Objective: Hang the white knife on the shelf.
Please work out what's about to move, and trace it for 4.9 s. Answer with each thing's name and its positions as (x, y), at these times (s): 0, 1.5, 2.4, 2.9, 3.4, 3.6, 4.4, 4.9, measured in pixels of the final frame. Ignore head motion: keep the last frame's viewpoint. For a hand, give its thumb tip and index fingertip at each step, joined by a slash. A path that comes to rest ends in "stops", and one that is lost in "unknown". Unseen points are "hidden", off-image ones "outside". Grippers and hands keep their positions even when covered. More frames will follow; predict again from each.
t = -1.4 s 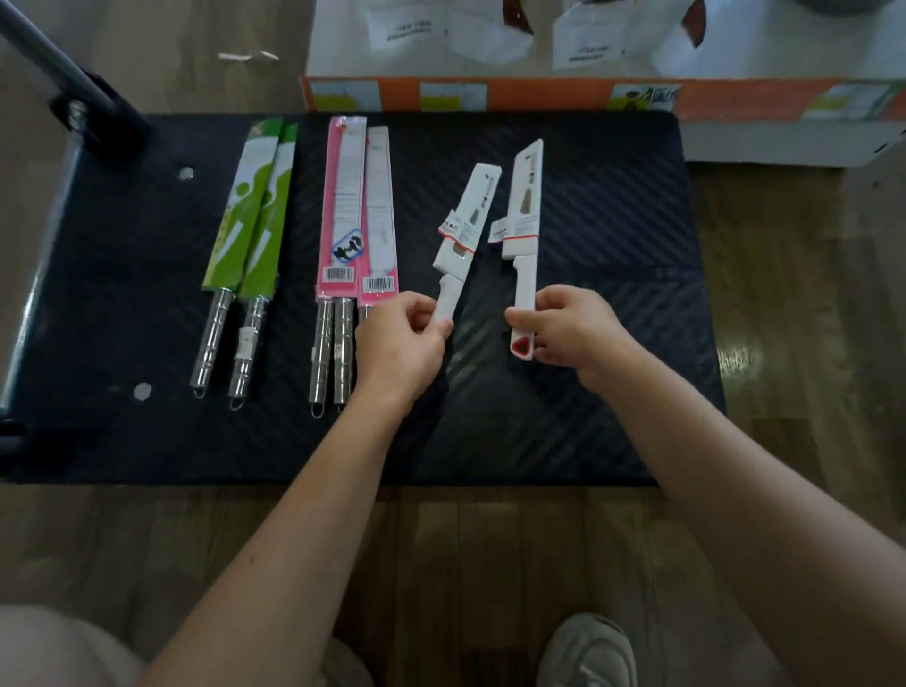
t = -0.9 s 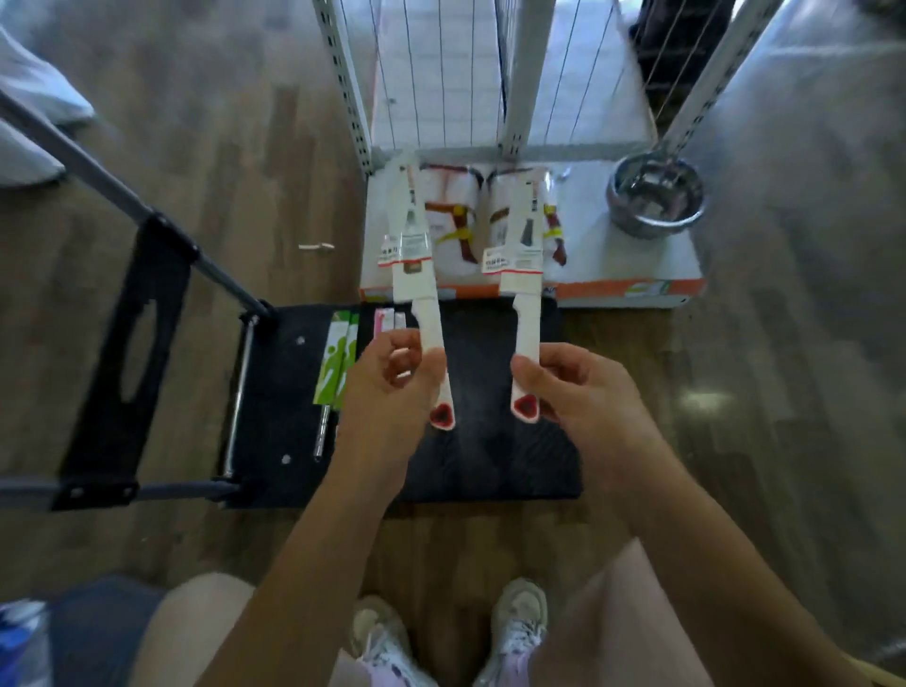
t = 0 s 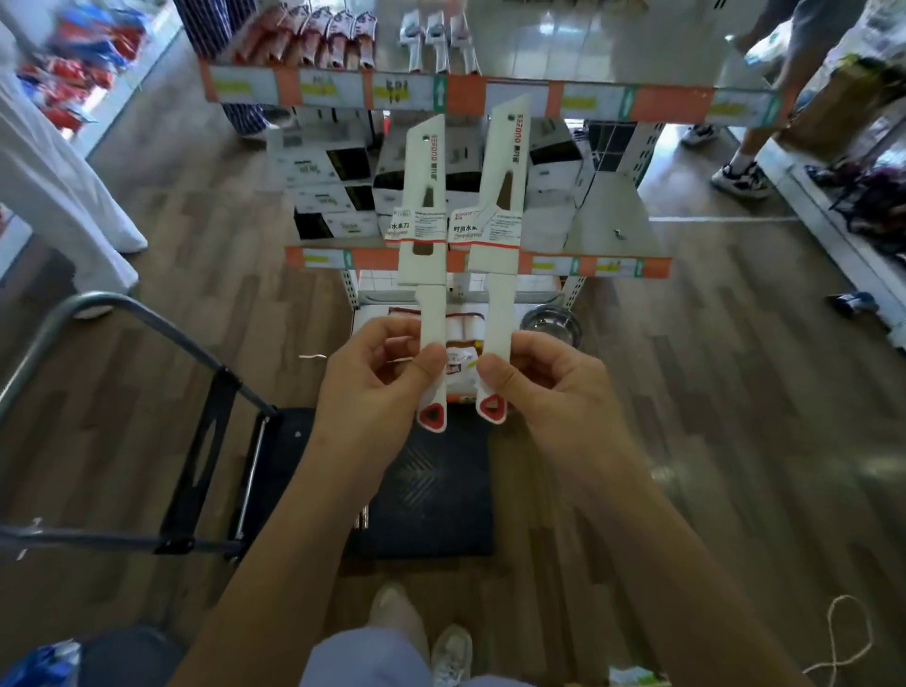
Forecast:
white knife with red-tipped handle: (426, 272) outside outside outside (513, 29) (512, 38) stops
white knife with red-tipped handle: (498, 263) (483, 27) (488, 46) stops
pink packaged knife: (370, 432) (370, 432) (370, 432) (370, 432) (370, 432) (370, 432) (370, 432) (493, 38)
left hand: (442, 341)/(443, 322) (462, 8)/outside (471, 11)/(466, 1) (494, 20)/(487, 22) outside (493, 1)/(479, 3) (486, 6)/outside (423, 80)/(418, 67)
right hand: (475, 354)/(481, 338) (480, 46)/(486, 45) (487, 50)/(489, 46) outside/(491, 9) (511, 32)/(514, 33) (508, 40)/(512, 43) (504, 31)/(507, 12) (468, 125)/(468, 103)

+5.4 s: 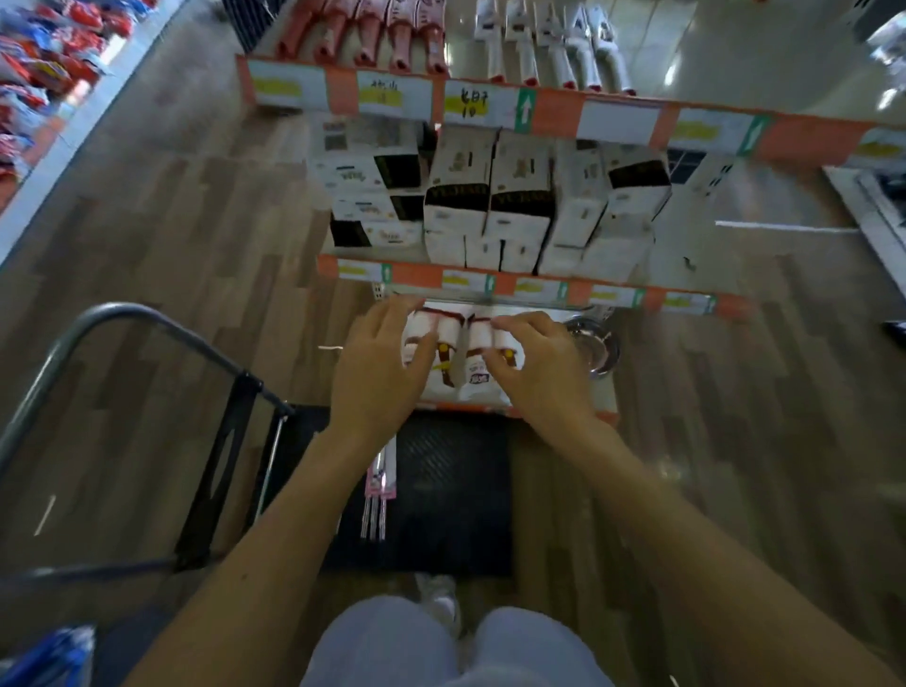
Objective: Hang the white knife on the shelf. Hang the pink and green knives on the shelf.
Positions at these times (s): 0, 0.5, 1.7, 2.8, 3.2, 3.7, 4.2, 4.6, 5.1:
pink packaged knife: (391, 475) hidden (382, 499) (411, 510) (437, 498) (596, 491) (677, 371) (718, 180) (741, 21)
pink packaged knife with blue sticker: (378, 477) hidden (378, 474) (384, 475) (392, 441) (474, 396) (568, 304) (622, 127) (652, 5)
left hand: (437, 332)/(419, 303) (405, 506)/(389, 466) (375, 522)/(368, 506) (378, 524)/(367, 514) (385, 524)/(369, 513) (500, 533)/(475, 535) (601, 420)/(575, 430) (652, 210)/(621, 223) (708, 54)/(680, 76)
right hand: (488, 349)/(493, 318) (449, 509)/(458, 472) (381, 510)/(393, 502) (403, 533)/(407, 538) (422, 540)/(424, 539) (570, 562)/(570, 564) (642, 445)/(642, 434) (686, 233)/(700, 234) (732, 61)/(739, 64)

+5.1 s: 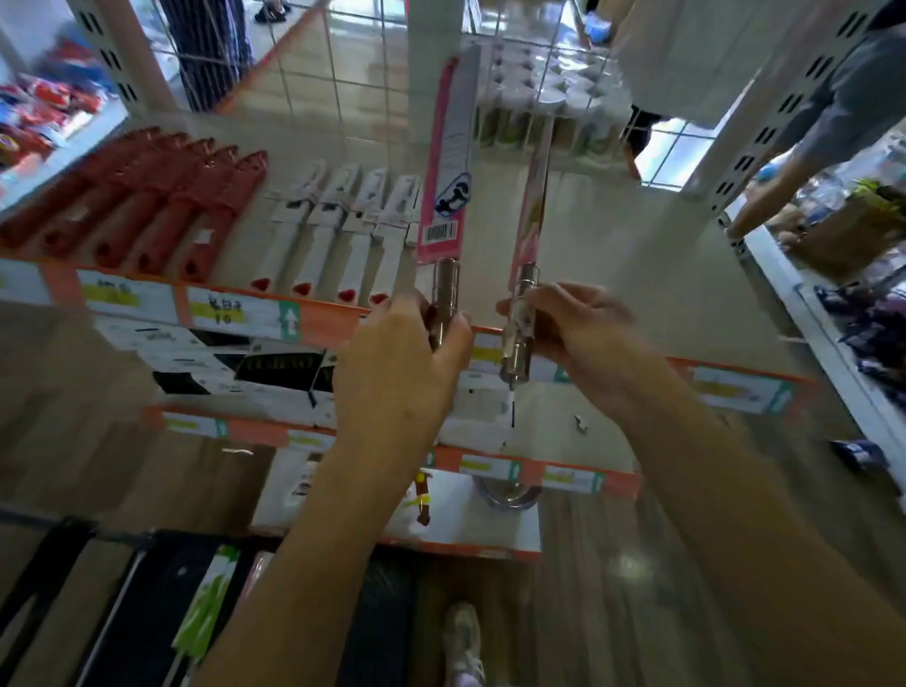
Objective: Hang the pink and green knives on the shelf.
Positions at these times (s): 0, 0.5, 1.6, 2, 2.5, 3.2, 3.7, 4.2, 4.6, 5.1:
pink packaged knife: (528, 248) (500, 236) stops
pink packaged knife with blue sticker: (447, 210) (456, 185) (467, 200) (522, 190) (581, 194) (553, 238) (549, 238) (542, 244) stops
left hand: (465, 302)/(440, 318) (474, 260)/(448, 280) (483, 272)/(459, 291) (545, 255)/(507, 267) (592, 249)/(563, 249) (581, 318)/(556, 295) (574, 323)/(550, 291) (535, 304)/(520, 253) (393, 366)/(389, 302) outside/(159, 583)
right hand: (514, 296)/(509, 311) (498, 262)/(490, 279) (500, 217)/(498, 231) (516, 212)/(510, 230) (560, 222)/(550, 231) (538, 251)/(532, 267) (535, 251)/(539, 263) (543, 239)/(546, 212) (494, 362)/(497, 331) outside/(310, 605)

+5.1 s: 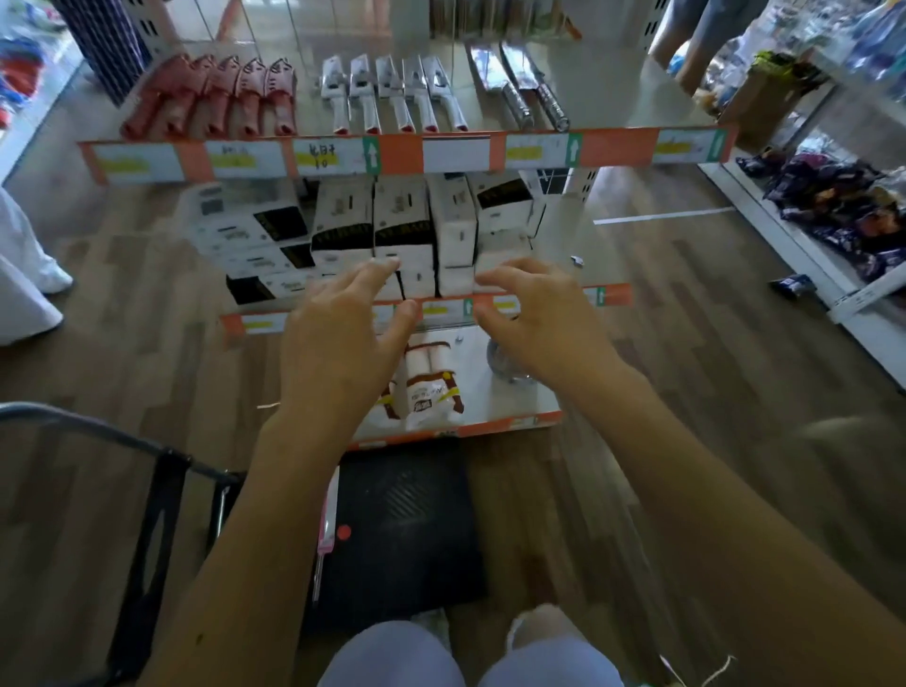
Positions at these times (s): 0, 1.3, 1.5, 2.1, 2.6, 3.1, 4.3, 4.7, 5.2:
pink packaged knife: (327, 531) (327, 531) (327, 531) (327, 531) (337, 512) (330, 516) (370, 445) (404, 344) (466, 213)
green packaged knife: (303, 527) (303, 527) (303, 527) (303, 527) (301, 540) (302, 541) (243, 502) (291, 355) (391, 190)
left hand: (407, 297)/(390, 249) outside outside (264, 608)/(262, 586) (307, 579)/(294, 572) (310, 575)/(298, 572) (238, 663)/(222, 645) (294, 486)/(278, 473) (394, 275)/(380, 274)
right hand: (476, 295)/(473, 262) outside/(223, 677) outside/(206, 670) (288, 606)/(293, 592) (309, 580)/(325, 570) (317, 582)/(325, 583) (285, 670)/(289, 676) (340, 502)/(332, 506) (432, 298)/(411, 281)

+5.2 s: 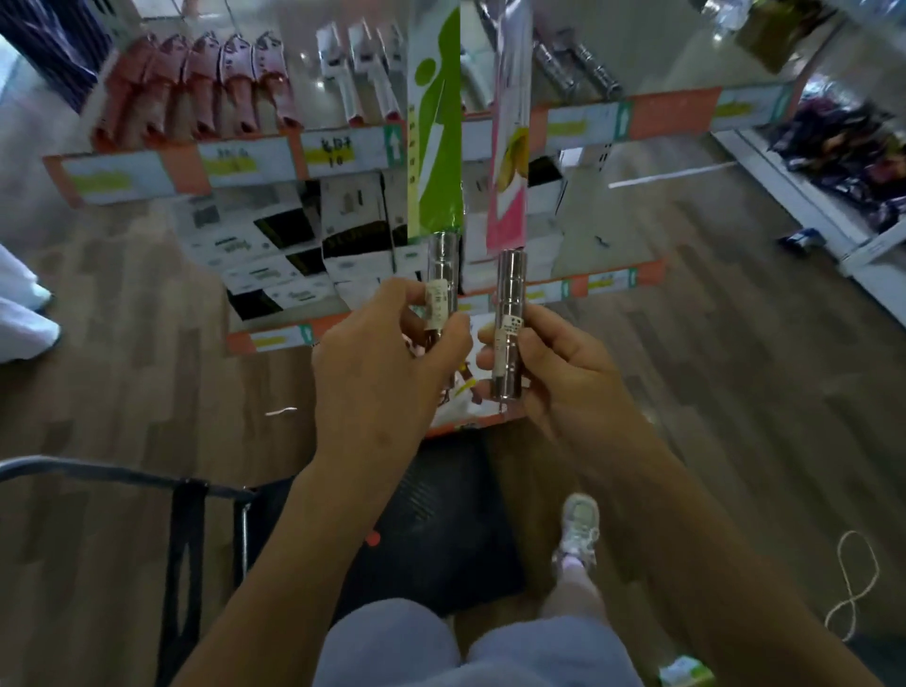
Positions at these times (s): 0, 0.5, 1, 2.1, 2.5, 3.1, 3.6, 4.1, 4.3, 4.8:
pink packaged knife: (508, 205) (592, 76) (606, 4) (585, 40) (585, 44) (587, 41) (599, 44) stops
green packaged knife: (437, 191) (564, 24) outside outside outside outside outside outside outside outside
left hand: (465, 303)/(442, 300) (610, 98)/(591, 95) (601, 34)/(583, 40) (591, 27)/(562, 41) (597, 26)/(569, 43) (609, 25)/(595, 28) (615, 29)/(588, 44) (630, 29)/(603, 46) (652, 18)/(621, 39) outside/(702, 8)
right hand: (507, 324)/(486, 309) (627, 125)/(622, 126) (632, 46)/(628, 56) (602, 48)/(623, 64) (611, 53)/(631, 79) (610, 48)/(631, 75) (617, 52)/(640, 79) (628, 25)/(644, 65) (644, 1)/(648, 48) outside/(682, 19)

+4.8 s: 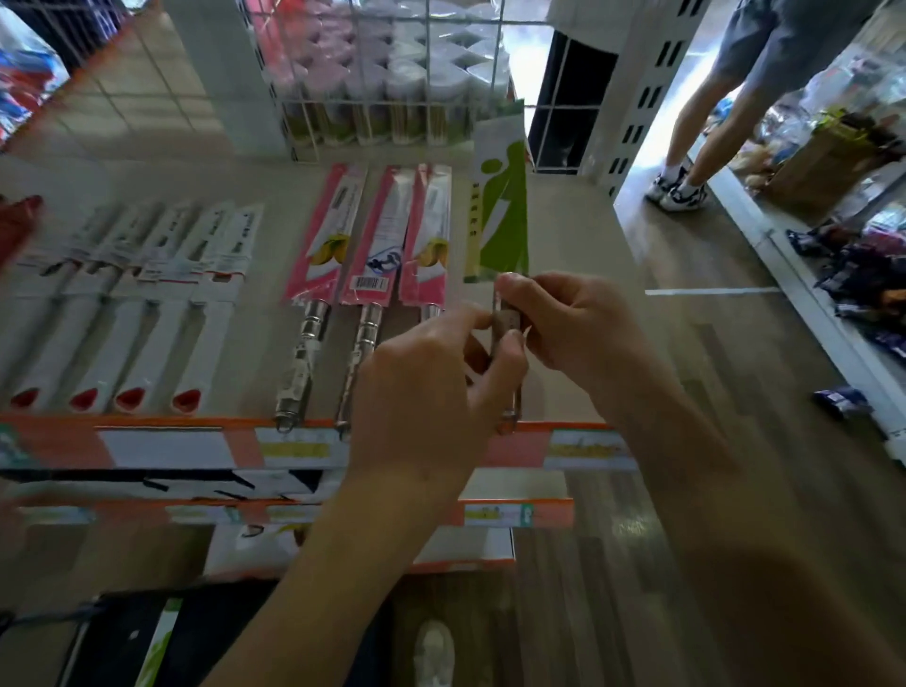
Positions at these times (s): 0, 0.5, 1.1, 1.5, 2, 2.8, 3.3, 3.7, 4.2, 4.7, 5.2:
green packaged knife: (500, 255) (524, 272) (508, 286) (505, 287) (505, 287) hidden hidden hidden hidden hidden hidden
green packaged knife: (156, 654) (156, 654) (156, 654) (156, 654) (156, 654) (156, 654) (156, 654) (156, 654) (156, 654) (146, 684) outside
left hand: (528, 318)/(514, 320) (487, 310)/(469, 295) (477, 313)/(464, 302) (451, 349)/(435, 320) (178, 656)/(198, 536) outside outside outside outside outside outside
right hand: (493, 267)/(498, 316) (518, 286)/(522, 333) (512, 289)/(525, 321) (498, 315)/(526, 285) (214, 642)/(270, 552) outside outside outside outside outside outside

